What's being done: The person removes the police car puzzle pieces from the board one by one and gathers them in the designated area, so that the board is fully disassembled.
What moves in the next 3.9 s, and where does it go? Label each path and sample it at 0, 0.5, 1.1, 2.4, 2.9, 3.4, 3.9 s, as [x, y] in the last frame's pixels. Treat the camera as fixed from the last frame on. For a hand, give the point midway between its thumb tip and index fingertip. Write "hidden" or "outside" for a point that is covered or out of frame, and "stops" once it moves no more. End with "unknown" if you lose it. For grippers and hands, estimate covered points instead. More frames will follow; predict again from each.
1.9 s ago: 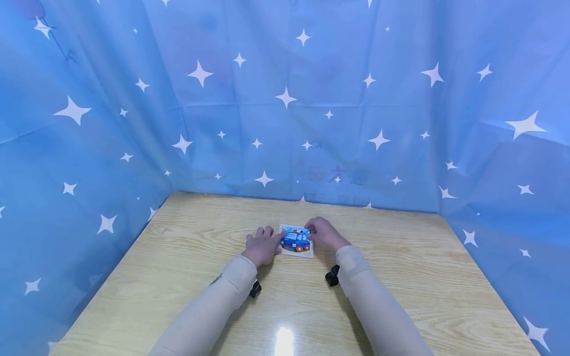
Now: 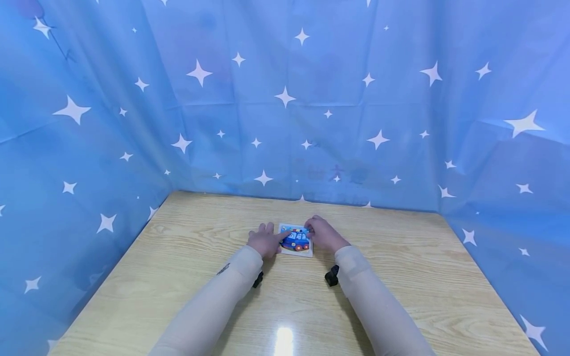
light blue corner puzzle piece: [305, 231] [305, 231] [306, 231] [328, 232] [344, 230] [356, 232] [363, 233]
right hand: [312, 232] [312, 232] [312, 231] [337, 233] [354, 231] [365, 232] [374, 232]

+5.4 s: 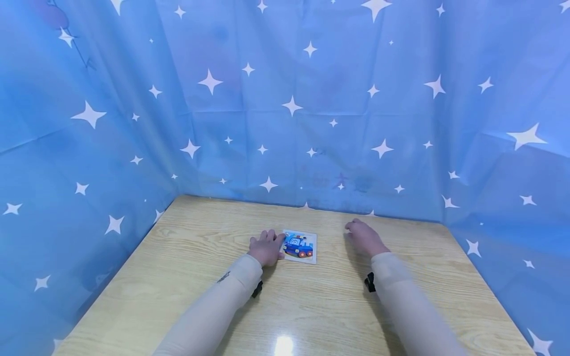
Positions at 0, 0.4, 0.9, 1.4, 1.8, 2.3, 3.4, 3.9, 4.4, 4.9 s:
right hand: [354, 233] [328, 234] [314, 236] [311, 238] [309, 238] [308, 238] [308, 237] [309, 238] [312, 238] [320, 236]

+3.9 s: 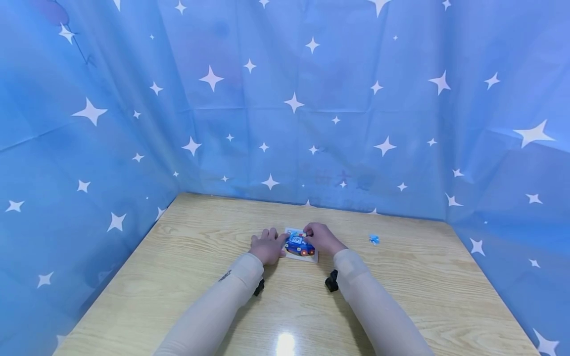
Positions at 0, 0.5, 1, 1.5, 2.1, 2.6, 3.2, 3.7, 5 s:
puzzle piece with police siren: [301, 234] [304, 234] [311, 232] [319, 234] [335, 233] [345, 235] [348, 234] [352, 236] [353, 237]
right hand: [311, 236] [314, 236] [321, 235] [331, 235] [345, 236] [357, 238] [360, 237] [363, 237] [321, 232]

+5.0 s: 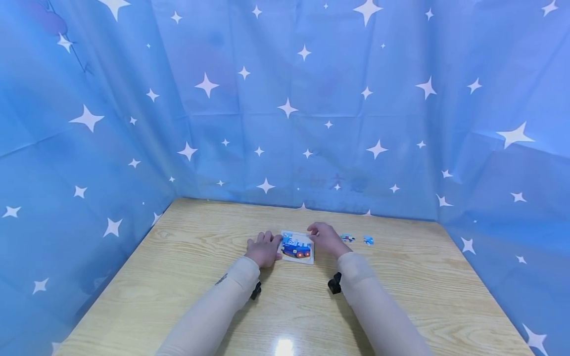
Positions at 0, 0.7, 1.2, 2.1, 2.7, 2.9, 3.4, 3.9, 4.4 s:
right hand: [316, 234] [300, 240] [298, 240] [297, 241] [298, 239] [297, 239] [297, 240] [298, 238] [304, 238]

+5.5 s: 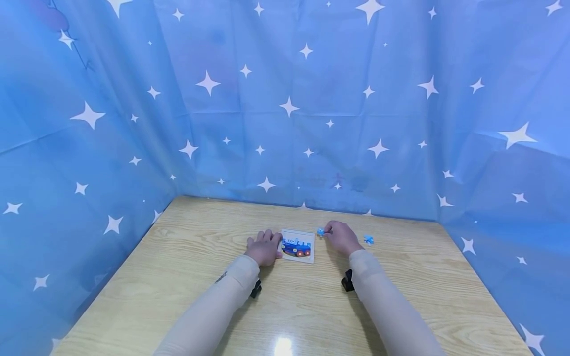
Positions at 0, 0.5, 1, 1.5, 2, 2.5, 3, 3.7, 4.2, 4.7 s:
right hand: [331, 236] [338, 238] [339, 239] [337, 236] [324, 235] [335, 233] [337, 234] [318, 239] [314, 250] [314, 249]

